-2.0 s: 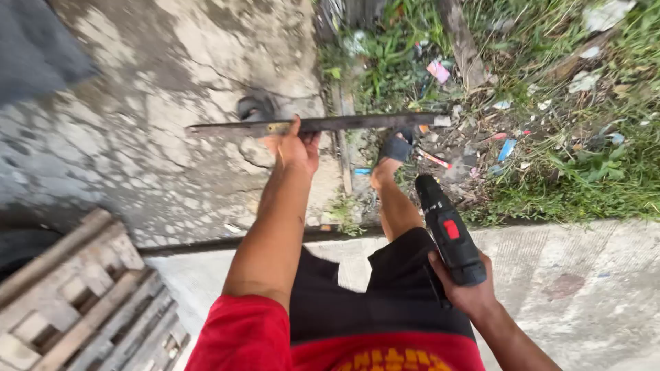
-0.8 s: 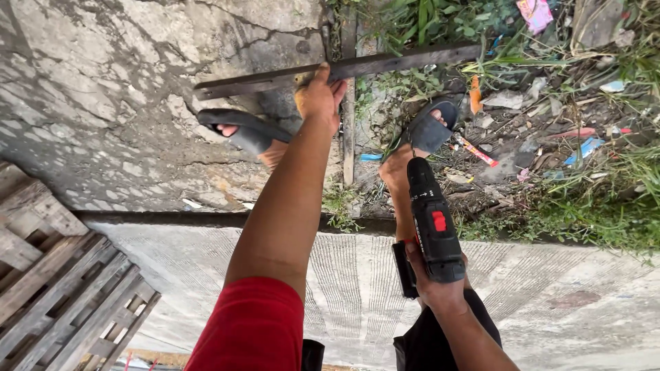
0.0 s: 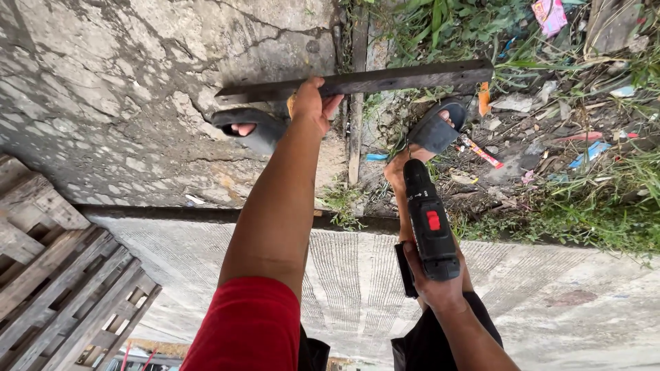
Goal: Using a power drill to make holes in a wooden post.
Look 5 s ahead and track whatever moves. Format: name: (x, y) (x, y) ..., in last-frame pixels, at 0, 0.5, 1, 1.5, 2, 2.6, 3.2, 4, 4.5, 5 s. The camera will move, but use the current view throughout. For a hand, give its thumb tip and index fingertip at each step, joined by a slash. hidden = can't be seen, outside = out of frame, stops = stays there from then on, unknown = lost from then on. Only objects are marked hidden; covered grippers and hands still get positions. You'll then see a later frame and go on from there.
black and red cordless drill: (431, 222) (425, 222) (425, 213) (389, 173) (391, 149) (385, 152) stops
dark wooden post: (354, 82) (352, 106) (361, 94) (342, 96) stops
left hand: (320, 77)/(326, 80) (334, 99)/(339, 102) (336, 89)/(340, 96) (351, 168)/(360, 173) (368, 167)/(370, 151) (391, 170)/(367, 140) (395, 171)/(366, 142) stops
right hand: (407, 248)/(422, 228) (404, 248)/(421, 221) (398, 240)/(408, 232) (368, 201)/(380, 202) (373, 181)/(386, 175) (366, 183)/(389, 167) (365, 186)/(385, 170) (366, 187)/(382, 174) (364, 190)/(381, 172) (367, 188)/(386, 169)

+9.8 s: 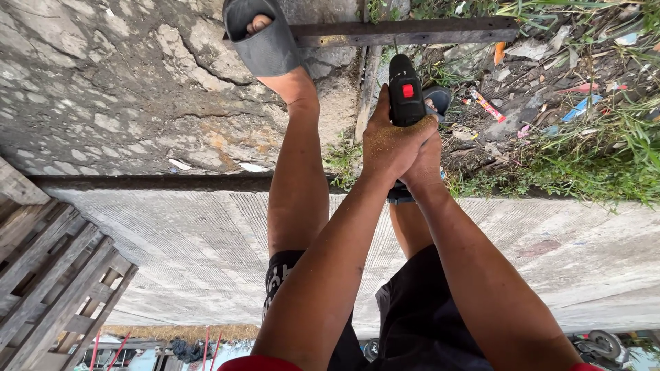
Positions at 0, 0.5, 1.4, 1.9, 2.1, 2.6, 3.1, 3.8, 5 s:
left hand: (434, 122)/(379, 87) (432, 121)/(383, 84) (432, 122)/(381, 84) (431, 121)/(385, 82) (432, 119)/(393, 85) (433, 116)/(385, 82) (434, 114)/(397, 86) (434, 113)/(392, 81) (433, 114)/(397, 81)

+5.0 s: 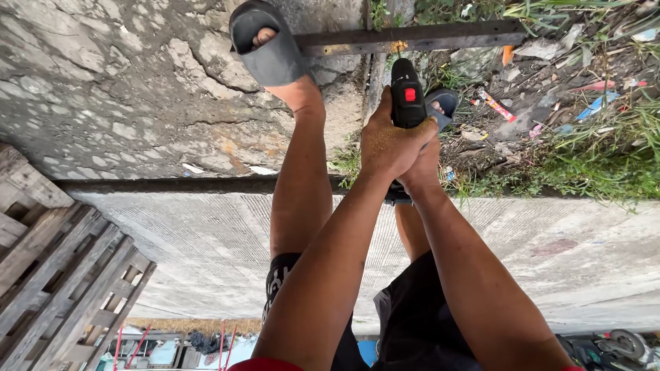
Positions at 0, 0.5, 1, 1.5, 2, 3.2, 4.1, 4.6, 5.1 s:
black and red cordless drill: (408, 101) (410, 101) (415, 109) (409, 100) (410, 96) (410, 99) (409, 96) (429, 115) (488, 160)
left hand: (433, 124)/(398, 90) (433, 124)/(393, 85) (442, 135)/(408, 97) (436, 125)/(385, 87) (436, 117)/(388, 83) (438, 125)/(402, 90) (434, 119)/(393, 85) (451, 149)/(419, 92) (393, 93)/(394, 70)
right hand: (391, 132)/(397, 120) (381, 141)/(398, 118) (400, 141)/(404, 131) (386, 142)/(404, 119) (382, 140)/(396, 120) (386, 143)/(396, 125) (383, 134)/(394, 117) (429, 124)/(410, 113) (450, 184)/(449, 180)

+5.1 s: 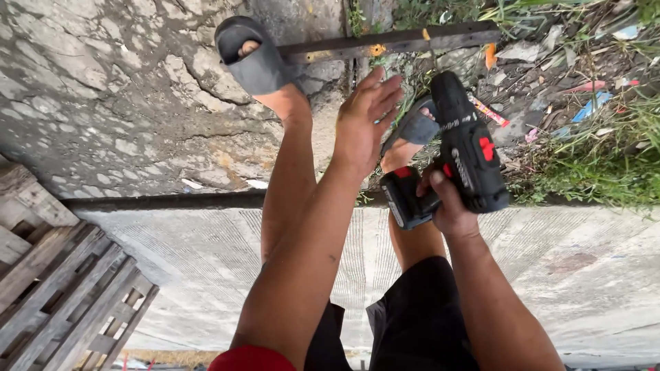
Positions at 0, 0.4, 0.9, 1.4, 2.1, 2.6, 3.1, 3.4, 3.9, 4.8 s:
black and red cordless drill: (469, 149) (458, 170) (459, 168) (466, 167) (492, 192) (496, 184) (564, 268) outside outside (507, 242)
dark wooden post: (361, 47) (361, 47) (361, 47) (361, 47) (351, 38) (314, 15) (459, 36) outside hidden (366, 53)
left hand: (370, 89)/(373, 70) (400, 77)/(430, 62) (397, 64)/(413, 54) (389, 48)/(382, 46) (326, 61)/(331, 38) (325, 11)/(292, 29) (403, 110)/(394, 59) (540, 234)/(538, 84) unknown
right hand: (434, 176)/(433, 172) (428, 193)/(428, 171) (428, 191)/(432, 172) (431, 189)/(438, 157) (454, 210)/(458, 184) (459, 206)/(466, 178) (515, 278)/(517, 277) outside outside (472, 255)/(471, 254)

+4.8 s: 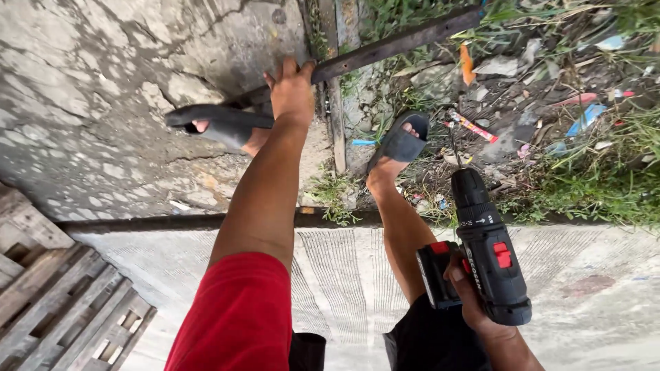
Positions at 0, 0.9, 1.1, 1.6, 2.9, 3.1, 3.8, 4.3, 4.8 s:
black and red cordless drill: (491, 253) (371, 150) (356, 131) (344, 119) (334, 101) (337, 101) stops
dark wooden post: (345, 63) (326, 67) stops
left hand: (303, 85)/(313, 65) (327, 108)/(339, 123) (329, 112)/(363, 126) (325, 106)/(347, 104) (343, 117)/(333, 87) (344, 118)/(332, 85) stops
right hand: (455, 268)/(453, 266) (353, 182)/(368, 173) (334, 162)/(342, 156) (331, 152)/(338, 143) (327, 147)/(339, 129) (330, 148)/(340, 131) (332, 148)/(342, 133) stops

